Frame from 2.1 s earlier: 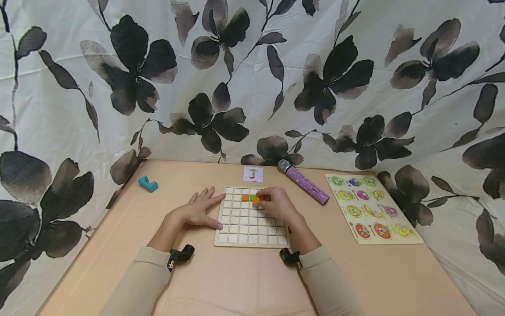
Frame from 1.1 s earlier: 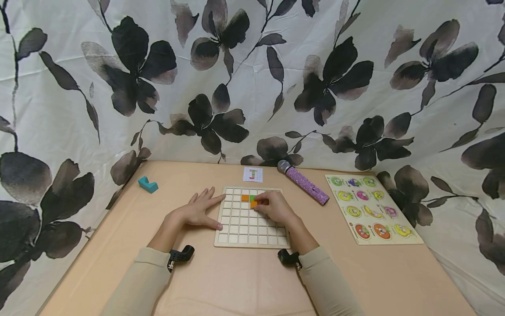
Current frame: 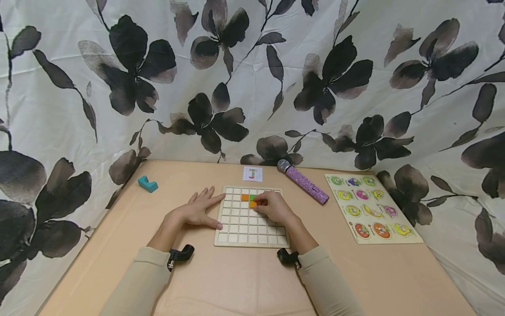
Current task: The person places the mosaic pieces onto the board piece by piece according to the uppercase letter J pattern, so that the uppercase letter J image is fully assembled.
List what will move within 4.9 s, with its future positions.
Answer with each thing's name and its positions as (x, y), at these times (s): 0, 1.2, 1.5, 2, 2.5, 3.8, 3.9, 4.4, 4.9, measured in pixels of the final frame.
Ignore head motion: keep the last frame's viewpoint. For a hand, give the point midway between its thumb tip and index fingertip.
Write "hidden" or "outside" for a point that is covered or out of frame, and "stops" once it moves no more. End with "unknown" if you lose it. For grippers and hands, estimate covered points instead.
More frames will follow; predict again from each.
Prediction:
right hand: (251, 206) (259, 199) (263, 197) (273, 196) (278, 198) (287, 209) (287, 210) (292, 216) (296, 225)

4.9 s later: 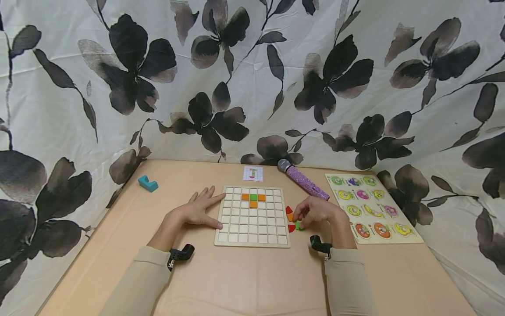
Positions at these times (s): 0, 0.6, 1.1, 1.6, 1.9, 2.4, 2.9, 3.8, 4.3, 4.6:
green square tile: (298, 226) (298, 225) (299, 226) (299, 224) (295, 219) (288, 213) (274, 205) (265, 205) (258, 207) (256, 209)
right hand: (296, 224) (297, 227) (297, 226) (298, 222) (295, 218) (288, 214) (275, 207) (264, 206) (258, 209) (255, 212)

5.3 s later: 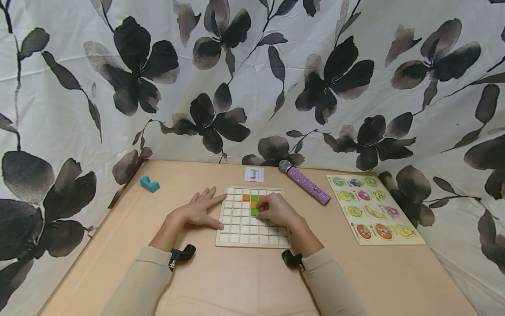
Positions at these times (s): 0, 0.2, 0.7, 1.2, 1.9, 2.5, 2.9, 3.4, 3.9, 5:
right hand: (254, 215) (254, 215) (254, 215) (254, 214) (265, 203) (276, 199) (282, 199) (287, 207) (289, 215) (292, 219)

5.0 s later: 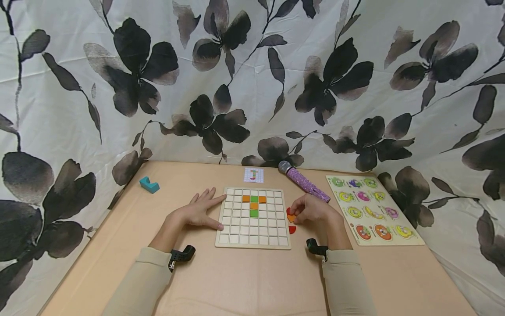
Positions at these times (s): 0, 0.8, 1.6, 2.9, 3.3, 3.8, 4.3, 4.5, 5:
orange square tile: (291, 219) (292, 220) (291, 220) (289, 214) (284, 210) (276, 210) (267, 213) (266, 214) (261, 218)
right hand: (291, 220) (293, 221) (291, 220) (288, 214) (284, 211) (275, 212) (266, 215) (265, 216) (259, 220)

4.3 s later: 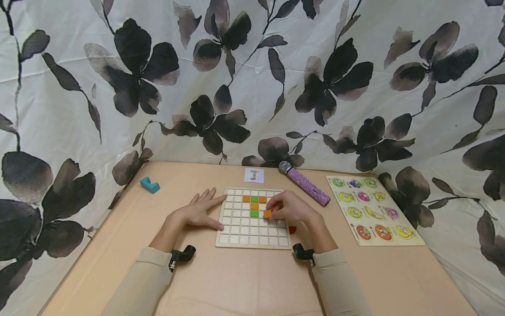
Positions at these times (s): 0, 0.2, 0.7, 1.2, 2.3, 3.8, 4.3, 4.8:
orange square tile: (267, 213) (266, 214) (261, 218) (258, 220) (255, 221) stops
right hand: (266, 215) (265, 216) (260, 220) (256, 222) (253, 223) (258, 214) (266, 206) (276, 202)

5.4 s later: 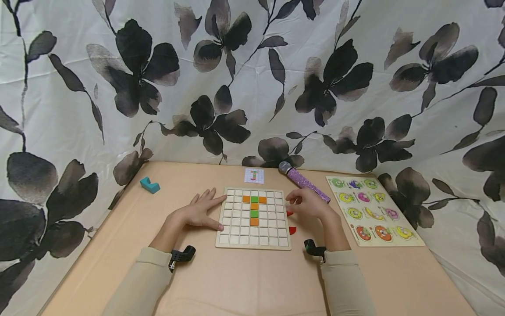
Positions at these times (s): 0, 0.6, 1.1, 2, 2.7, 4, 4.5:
red mosaic piece: (290, 213) (289, 212) (289, 210) (289, 208) (282, 204) (265, 214) (260, 217)
right hand: (286, 206) (288, 213) (286, 213) (286, 212) (280, 205) (262, 216) (258, 219)

